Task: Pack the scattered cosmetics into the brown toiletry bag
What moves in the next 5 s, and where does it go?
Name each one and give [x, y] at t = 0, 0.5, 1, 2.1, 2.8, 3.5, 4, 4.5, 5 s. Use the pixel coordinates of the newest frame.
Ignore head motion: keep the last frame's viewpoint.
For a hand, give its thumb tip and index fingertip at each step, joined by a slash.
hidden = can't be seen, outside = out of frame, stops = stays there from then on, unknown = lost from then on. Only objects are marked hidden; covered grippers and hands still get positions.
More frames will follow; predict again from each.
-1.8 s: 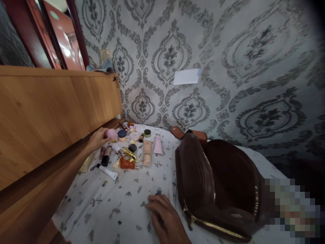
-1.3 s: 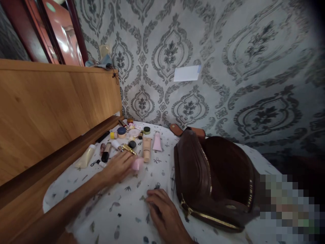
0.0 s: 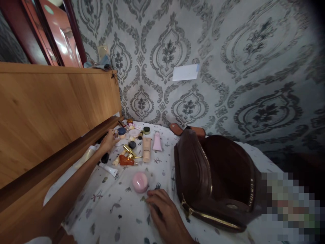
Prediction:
left hand: [118, 138]/[116, 131] [128, 145]/[129, 148] [116, 150]/[114, 154] [108, 156]/[106, 149] [136, 167]/[137, 163] [144, 194]/[147, 177] [137, 141]/[138, 140] [137, 143]/[137, 139] [134, 136]/[133, 131]

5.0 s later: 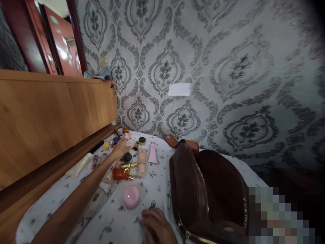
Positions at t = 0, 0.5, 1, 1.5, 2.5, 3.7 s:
flat pink powder compact: [131, 142] [131, 142] [136, 143] [142, 164] [156, 193] [219, 174]
left hand: [130, 147]/[129, 142] [134, 150]/[133, 142] [142, 145]/[140, 139] [135, 150]/[151, 161] [161, 211]/[159, 175] outside
right hand: [150, 229]/[140, 227] [147, 235]/[141, 233] [150, 234]/[142, 233] [150, 230]/[143, 226] [173, 209]/[164, 195] [229, 183]/[226, 175]

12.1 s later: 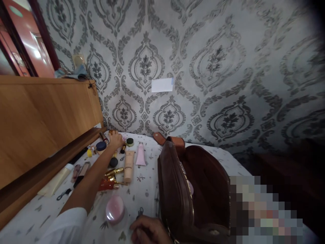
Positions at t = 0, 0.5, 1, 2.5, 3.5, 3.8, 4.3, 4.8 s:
white bottle with silver cap: hidden hidden hidden [92, 159] [100, 155] [121, 167] [140, 224] [156, 234]
left hand: [124, 140]/[119, 137] [116, 141]/[113, 138] [115, 140]/[112, 138] [92, 150]/[91, 147] [100, 152]/[96, 148] [118, 158]/[114, 149] [143, 211]/[142, 195] [160, 239]/[159, 211]

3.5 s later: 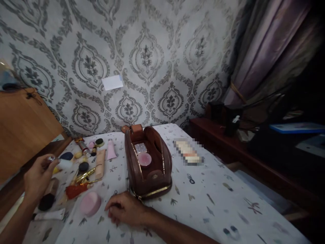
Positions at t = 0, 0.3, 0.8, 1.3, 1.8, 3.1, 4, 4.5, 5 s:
white bottle with silver cap: [61, 163] [80, 162] [104, 195] [109, 192] [162, 151] [144, 161] [142, 161] [149, 165] [156, 169]
left hand: [59, 159]/[54, 157] [72, 155]/[71, 151] [102, 184]/[104, 176] [111, 192]/[113, 178] [145, 174]/[149, 160] [148, 199]/[157, 186] [148, 202]/[156, 186] stops
right hand: [112, 212]/[104, 215] [107, 210]/[102, 211] [102, 222]/[101, 197] [108, 212]/[108, 205] [156, 149]/[154, 149] [145, 160]/[141, 158] [148, 166]/[143, 163] [153, 164]/[146, 163] [159, 168]/[153, 167]

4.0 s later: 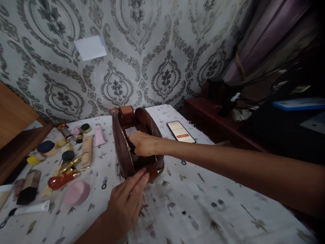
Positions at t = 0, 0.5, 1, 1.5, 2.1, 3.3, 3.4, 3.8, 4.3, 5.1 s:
white bottle with silver cap: [132, 148] [139, 152] [148, 156] [146, 155] [143, 153] [140, 154] [141, 153] [141, 152] [138, 153] [136, 152]
left hand: [138, 191]/[148, 175] [138, 190]/[147, 173] [136, 190]/[146, 175] [136, 191]/[146, 175] [135, 193]/[146, 176] [135, 192]/[146, 177] [136, 192]/[145, 176] [135, 192]/[146, 175] [134, 192]/[146, 176] [131, 193]/[141, 176]
right hand: [139, 153]/[134, 149] [144, 151]/[137, 149] [151, 154]/[145, 153] [144, 150]/[144, 151] [145, 149]/[141, 149] [142, 147]/[138, 145] [142, 147]/[139, 145] [141, 145]/[139, 144] [139, 140]/[136, 143] [148, 183]/[134, 181]

